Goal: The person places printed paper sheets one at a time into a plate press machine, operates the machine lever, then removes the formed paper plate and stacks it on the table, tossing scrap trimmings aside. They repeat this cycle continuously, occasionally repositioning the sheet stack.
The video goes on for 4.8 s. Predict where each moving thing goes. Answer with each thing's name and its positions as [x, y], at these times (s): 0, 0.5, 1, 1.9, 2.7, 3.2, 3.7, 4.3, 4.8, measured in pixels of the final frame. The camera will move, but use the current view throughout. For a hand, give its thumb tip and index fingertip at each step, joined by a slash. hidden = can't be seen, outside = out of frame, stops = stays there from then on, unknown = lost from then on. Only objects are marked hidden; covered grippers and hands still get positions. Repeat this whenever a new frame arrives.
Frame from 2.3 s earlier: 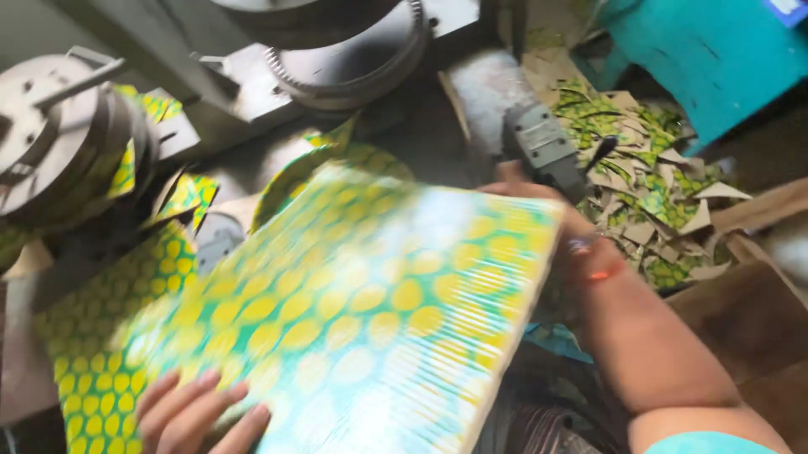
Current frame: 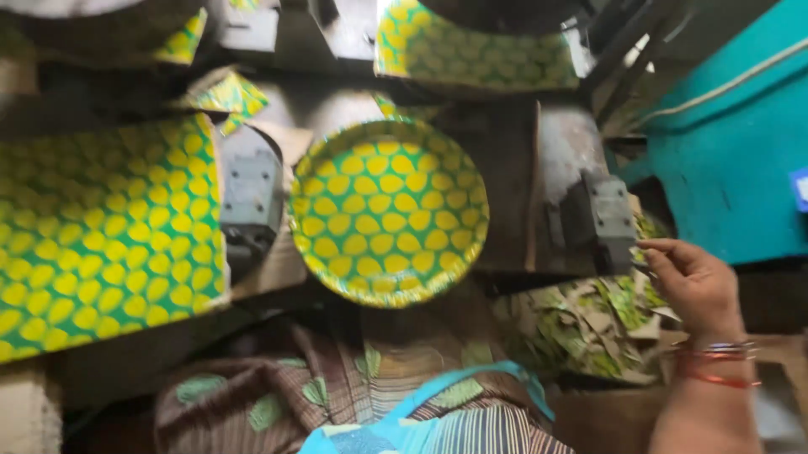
leaf-print paper sheet: [101, 233] [101, 233] [101, 233] [101, 233] [101, 233] [101, 233] [117, 255] [34, 277] outside
black machine lever: [644, 260] [636, 267] [636, 262] [636, 262] [644, 264] [613, 180] hidden hidden hidden
black machine lever: [240, 242] [240, 242] [240, 242] [240, 242] [240, 242] [240, 242] [240, 235] [253, 210] [253, 207]
right hand: [649, 255]/[643, 246] [630, 261]/[627, 251] [635, 257]/[633, 249] [633, 255]/[632, 246] [641, 257]/[641, 247] [586, 191]/[593, 179] [186, 249]/[187, 219] [204, 214]/[223, 202] [209, 214]/[226, 204]

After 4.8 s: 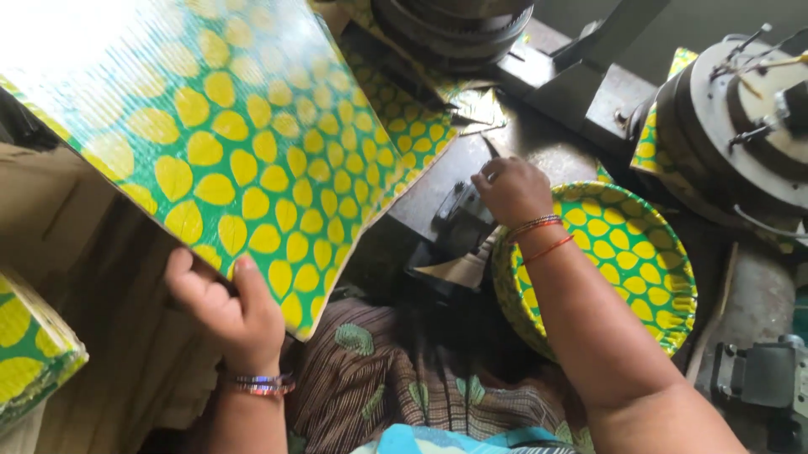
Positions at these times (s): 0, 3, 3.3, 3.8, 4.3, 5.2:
leaf-print paper sheet: [221, 139] [235, 144] [363, 69] outside outside [477, 56]
black machine lever: [485, 189] [525, 253] [525, 253] [525, 253] [525, 253] [435, 258]
right hand: [473, 179]/[484, 178] [441, 122]/[424, 108] [493, 108]/[486, 107] [507, 44]/[509, 32] [509, 43]/[509, 39] [419, 275]/[410, 251]

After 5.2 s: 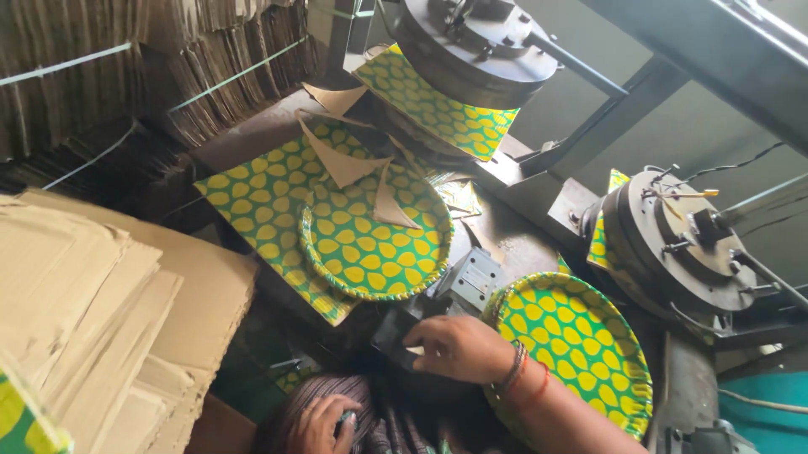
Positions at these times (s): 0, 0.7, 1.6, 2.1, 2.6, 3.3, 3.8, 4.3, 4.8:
black machine lever: [423, 343] [423, 320] [421, 313] [423, 314] [428, 313] [444, 301] stops
left hand: [350, 421]/[356, 406] [348, 431]/[351, 419] [349, 430]/[352, 417] [350, 430]/[353, 418] [350, 430]/[353, 418] [353, 431]/[356, 419] [356, 428]/[357, 417] [357, 426]/[358, 415] [385, 335]/[391, 308]
right hand: [417, 370]/[408, 345] [421, 363]/[418, 340] [424, 358]/[419, 335] [426, 358]/[419, 336] [428, 356]/[422, 332] [482, 261]/[483, 252] [453, 334]/[445, 319] [431, 384]/[420, 360] [466, 311]/[462, 293]

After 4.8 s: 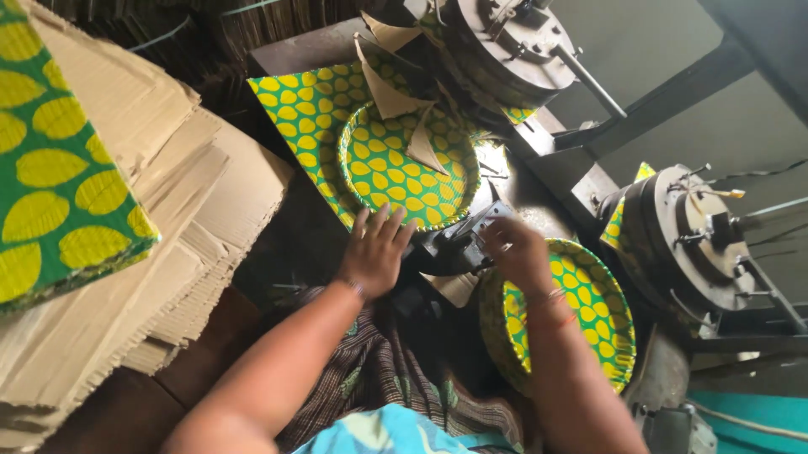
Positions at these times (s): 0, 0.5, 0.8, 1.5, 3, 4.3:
round leaf-print paper plate: [408, 164] [481, 202] [749, 298] [561, 358] [627, 361] [583, 338]
brown triangular paper trimmings: [423, 145] [467, 196] [501, 236] [583, 332] hidden hidden
left hand: [401, 250]/[411, 226] [470, 215]/[491, 205] [439, 216]/[439, 178] [506, 370]/[504, 307] [571, 305]/[585, 276] [485, 345]/[497, 309]
right hand: [480, 242]/[479, 226] [545, 255]/[618, 210] [773, 392]/outside outside [752, 430]/[766, 397] outside

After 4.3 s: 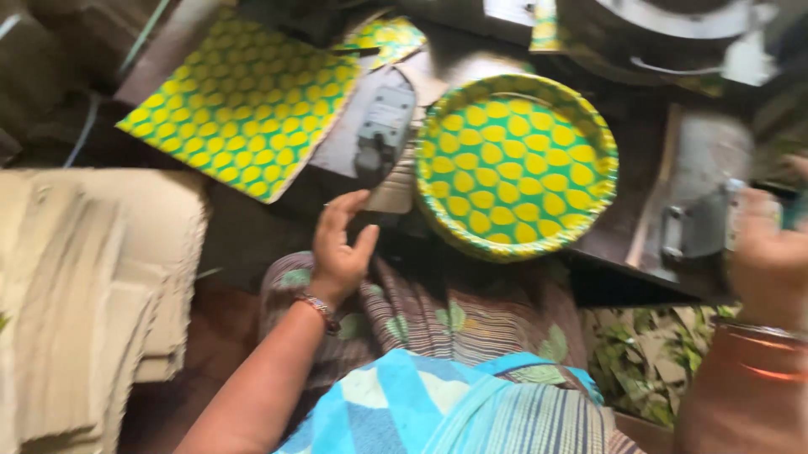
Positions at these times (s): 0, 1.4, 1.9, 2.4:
leaf-print paper sheet: [246, 107] [204, 134] [213, 107] [209, 117]
black machine lever: hidden [769, 214] [752, 161] hidden
left hand: [373, 222]/[358, 188] [221, 206]/[214, 202] [210, 202]/[200, 184] [210, 219]/[195, 190]
right hand: [702, 207]/[728, 181] [751, 198]/[768, 208] [760, 145]/[765, 153] [747, 153]/[740, 158]

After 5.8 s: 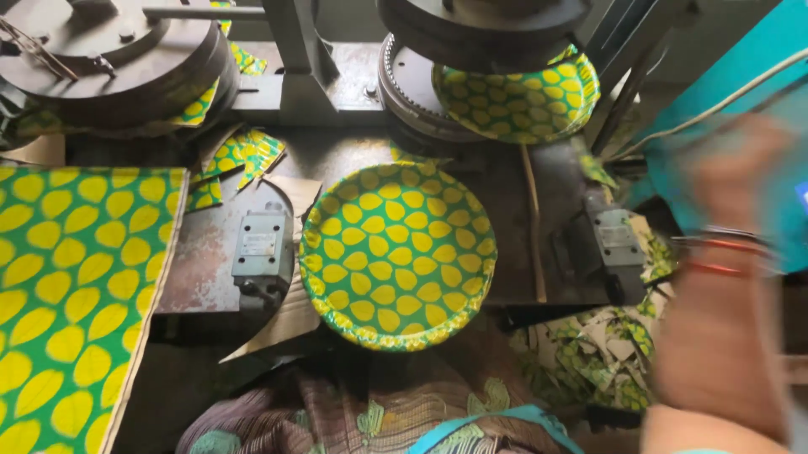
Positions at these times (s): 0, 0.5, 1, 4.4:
leaf-print paper sheet / plate: [515, 93] [479, 214] [396, 291] [394, 273]
leaf-print paper sheet: hidden [61, 327] [113, 334] [472, 115]
black machine lever: [711, 279] [711, 279] [711, 279] [668, 281]
right hand: [672, 163]/[665, 155] [449, 310]/[435, 302] [396, 415]/[385, 404] [674, 275]/[677, 260]

